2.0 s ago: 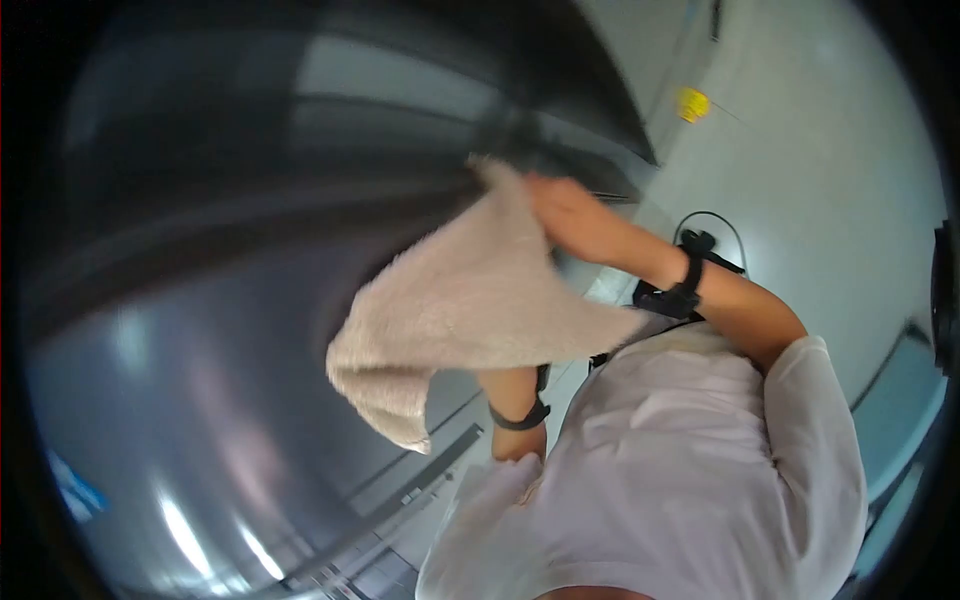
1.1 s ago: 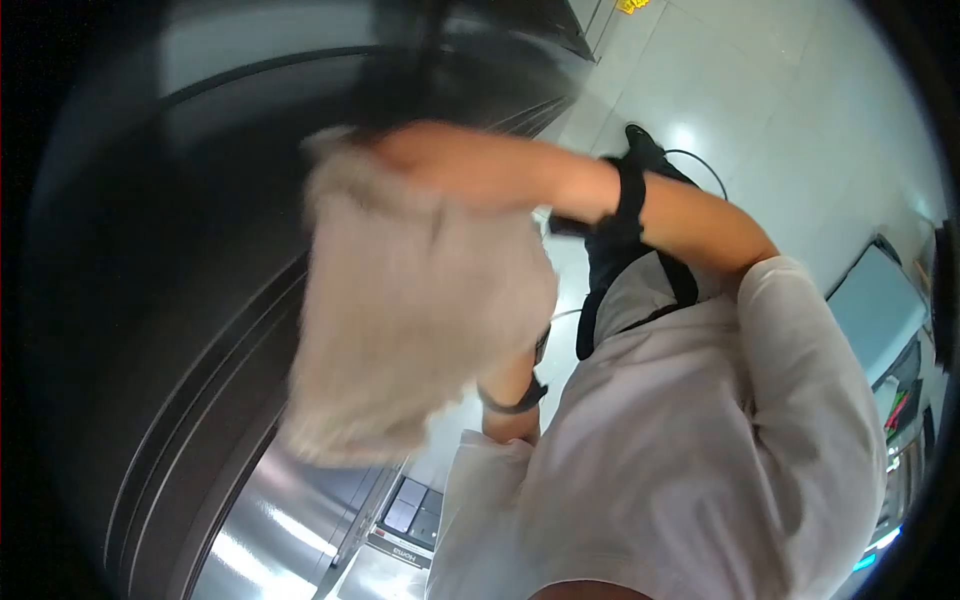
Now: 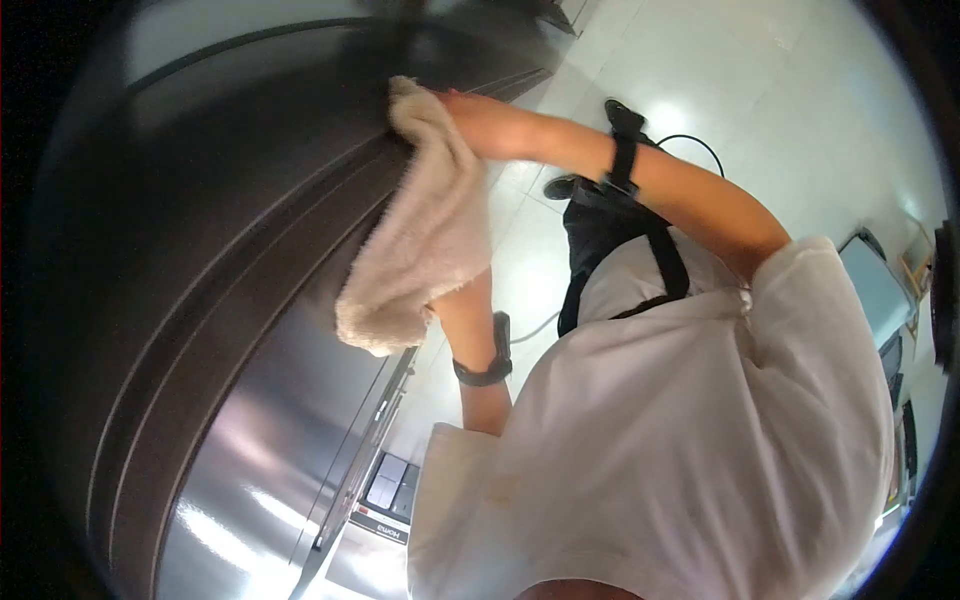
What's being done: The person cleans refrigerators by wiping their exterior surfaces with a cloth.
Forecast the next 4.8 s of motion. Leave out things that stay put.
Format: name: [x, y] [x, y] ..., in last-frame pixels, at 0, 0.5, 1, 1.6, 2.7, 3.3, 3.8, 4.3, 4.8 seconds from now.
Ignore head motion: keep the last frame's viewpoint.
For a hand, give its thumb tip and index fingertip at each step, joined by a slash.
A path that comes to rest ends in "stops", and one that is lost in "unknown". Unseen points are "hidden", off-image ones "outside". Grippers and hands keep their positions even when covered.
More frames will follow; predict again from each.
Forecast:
beige cleaning cloth: [423, 225] [425, 203] [330, 340] [378, 339] [334, 394] [332, 461] [350, 411] [363, 396] [352, 408]
left hand: [449, 241]/[429, 221] [447, 215]/[428, 194] [384, 282]/[349, 275] [383, 339]/[365, 321] [354, 363]/[339, 359] [338, 444]/[319, 445] [354, 398]/[348, 390] [372, 375]/[361, 378] [350, 392]/[345, 390]
right hand: [416, 156]/[394, 131] [410, 165]/[393, 122] [319, 316]/[274, 294] [368, 315]/[324, 320] [319, 407]/[282, 445] [338, 464]/[288, 484] [354, 421]/[331, 431] [367, 411]/[351, 421] [363, 415]/[348, 426]

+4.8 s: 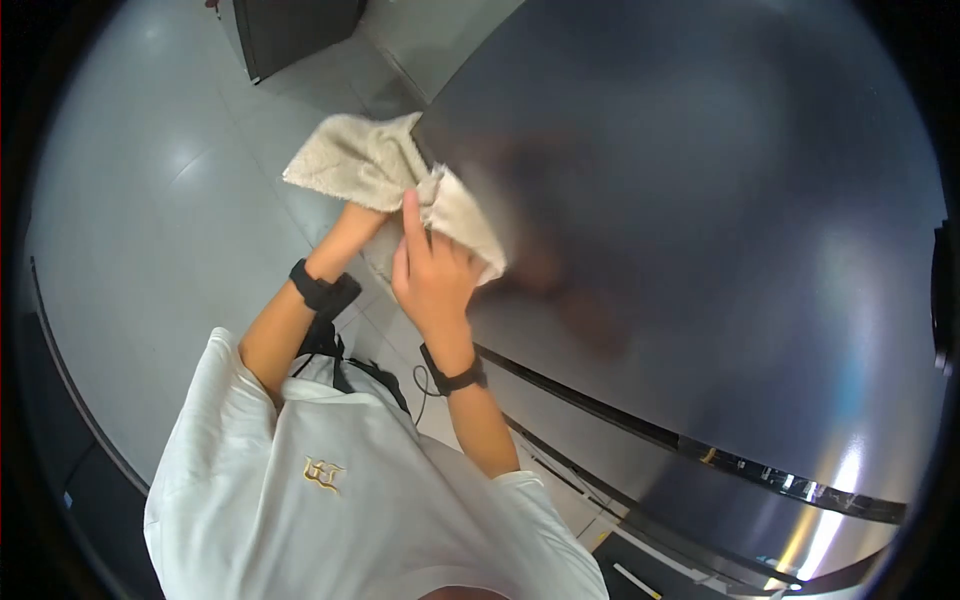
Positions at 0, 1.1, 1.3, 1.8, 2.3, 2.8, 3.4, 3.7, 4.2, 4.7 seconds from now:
beige cleaning cloth: [398, 177] [466, 85] [439, 108] [439, 151] [490, 220] [525, 169] [543, 101] [544, 79] [736, 286] hidden
left hand: [413, 183]/[402, 142] [452, 82]/[467, 84] [445, 99]/[459, 105] [433, 173]/[450, 152] [489, 215]/[503, 210] [545, 158]/[556, 163] [496, 135]/[523, 142] [471, 122]/[521, 119] [664, 330]/[720, 301] unknown
right hand: [409, 248]/[413, 197] [431, 141]/[455, 99] [414, 130]/[430, 90] [480, 204]/[496, 173] [480, 277]/[524, 280] [466, 239]/[519, 257] [562, 120]/[617, 150] [650, 124]/[724, 152] [766, 365]/[795, 358] unknown

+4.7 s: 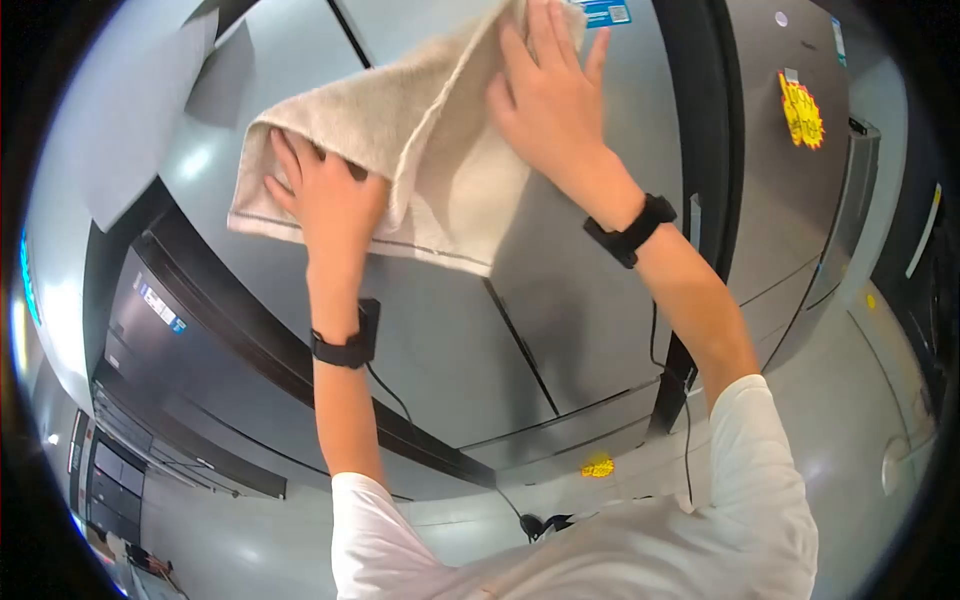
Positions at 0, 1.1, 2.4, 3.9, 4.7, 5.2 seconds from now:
beige cleaning cloth: [420, 150] [523, 115] [478, 71] [327, 343] [361, 357] [347, 346]
left hand: [390, 163]/[332, 121] [453, 63]/[427, 8] [396, 39]/outside [303, 360]/[316, 339] [352, 368]/[358, 345] [340, 351]/[335, 328]
right hand: [506, 89]/[505, 30] [634, 111]/[610, 95] [574, 77]/[546, 61] [355, 337]/[351, 312] [363, 368]/[378, 340] [346, 362]/[369, 339]

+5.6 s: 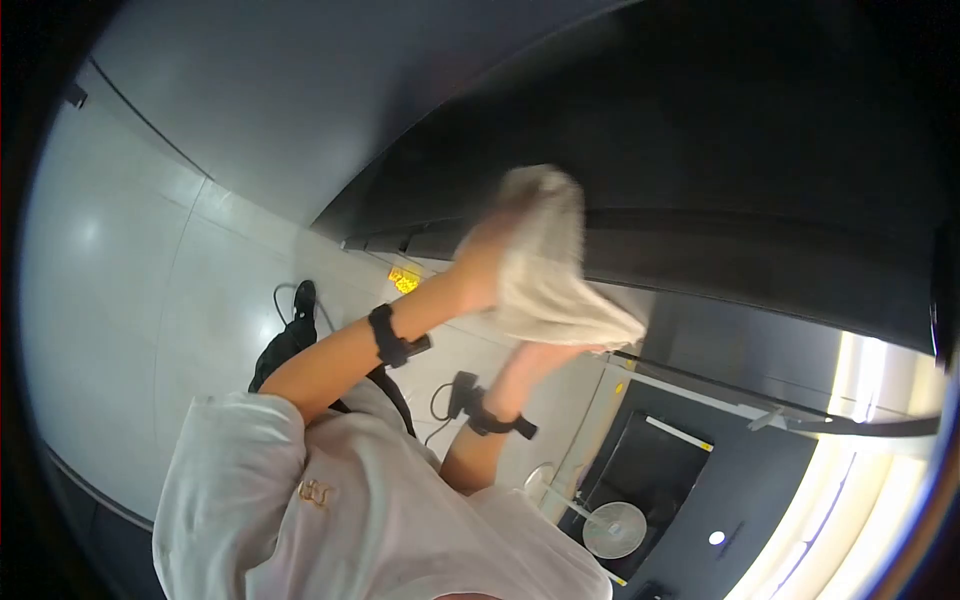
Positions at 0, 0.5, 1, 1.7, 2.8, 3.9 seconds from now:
beige cleaning cloth: [543, 270] [519, 284] [495, 285] [630, 384] [679, 394] [678, 366]
left hand: [552, 270]/[556, 209] [530, 269]/[525, 206] [467, 280]/[475, 246] [600, 398]/[641, 348] [663, 401]/[700, 402] [684, 397]/[713, 388]
right hand: [577, 310]/[606, 304] [551, 294]/[575, 294] [538, 306]/[572, 301] [620, 394]/[641, 373] [686, 380]/[692, 371] [667, 356]/[679, 341]

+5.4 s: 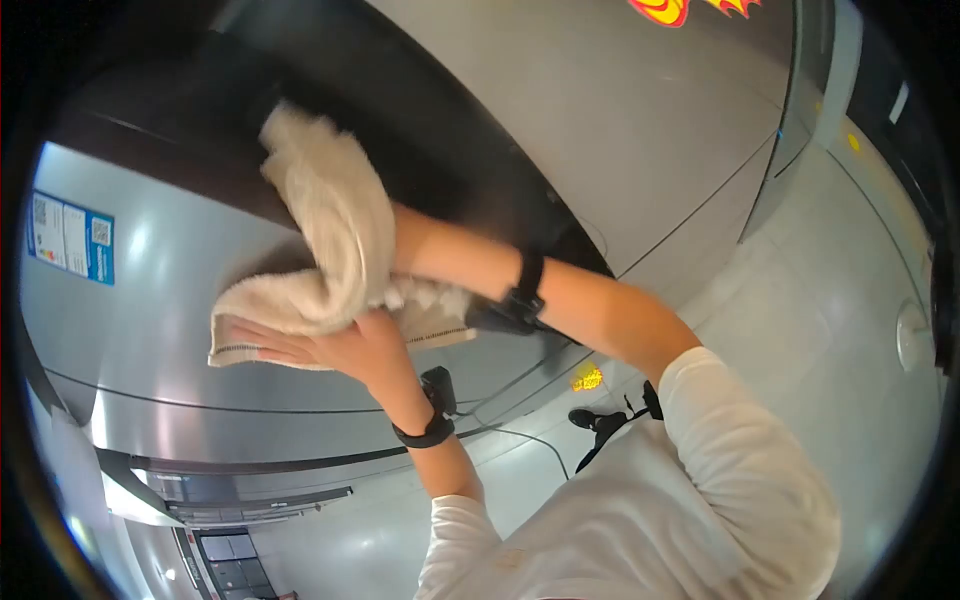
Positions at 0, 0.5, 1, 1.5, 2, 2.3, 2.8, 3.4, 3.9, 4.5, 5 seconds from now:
beige cleaning cloth: [333, 247] [412, 268] [520, 322] [464, 358] [398, 354] [385, 392] [379, 436] [360, 444] [327, 412] [354, 426] [607, 412]
left hand: [359, 265]/[250, 308] [431, 291]/[346, 291] [512, 341]/[485, 323] [457, 349]/[400, 361] [375, 384]/[342, 392] [398, 393]/[381, 398] [389, 424]/[374, 434] [354, 433]/[351, 429] [325, 421]/[299, 402] [370, 442]/[360, 398] [616, 428]/[610, 356]
right hand: [337, 260]/[320, 242] [428, 274]/[413, 269] [497, 321]/[499, 270] [433, 358]/[432, 297] [453, 387]/[423, 378] [398, 407]/[374, 404] [388, 446]/[377, 449] [370, 456]/[357, 454] [330, 412]/[323, 381] [355, 418]/[351, 376] [586, 407]/[625, 346]

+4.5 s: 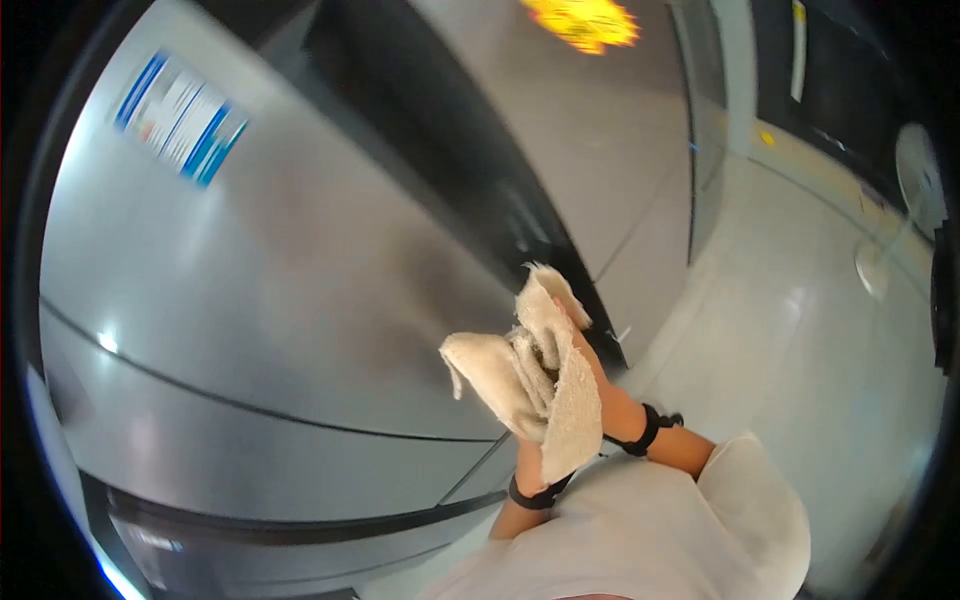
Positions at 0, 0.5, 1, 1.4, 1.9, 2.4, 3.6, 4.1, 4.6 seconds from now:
beige cleaning cloth: [537, 375] [738, 262] [689, 128] [670, 153] [673, 118] [703, 94] [608, 133] [606, 159] [621, 177]
left hand: [564, 380]/[540, 343] [745, 271]/[721, 240] [691, 155]/[670, 138] [640, 154]/[610, 148] [661, 112]/[650, 109] [678, 100]/[669, 98] [609, 143]/[584, 135] [606, 167]/[576, 157] [622, 182]/[586, 176]
right hand: [544, 359]/[534, 318] [731, 254]/[733, 215] [695, 161]/[695, 134] [657, 126]/[638, 111] [674, 103]/[670, 96] [715, 74]/[713, 77] [646, 120]/[635, 81] [640, 155]/[628, 120] [650, 158]/[638, 154]

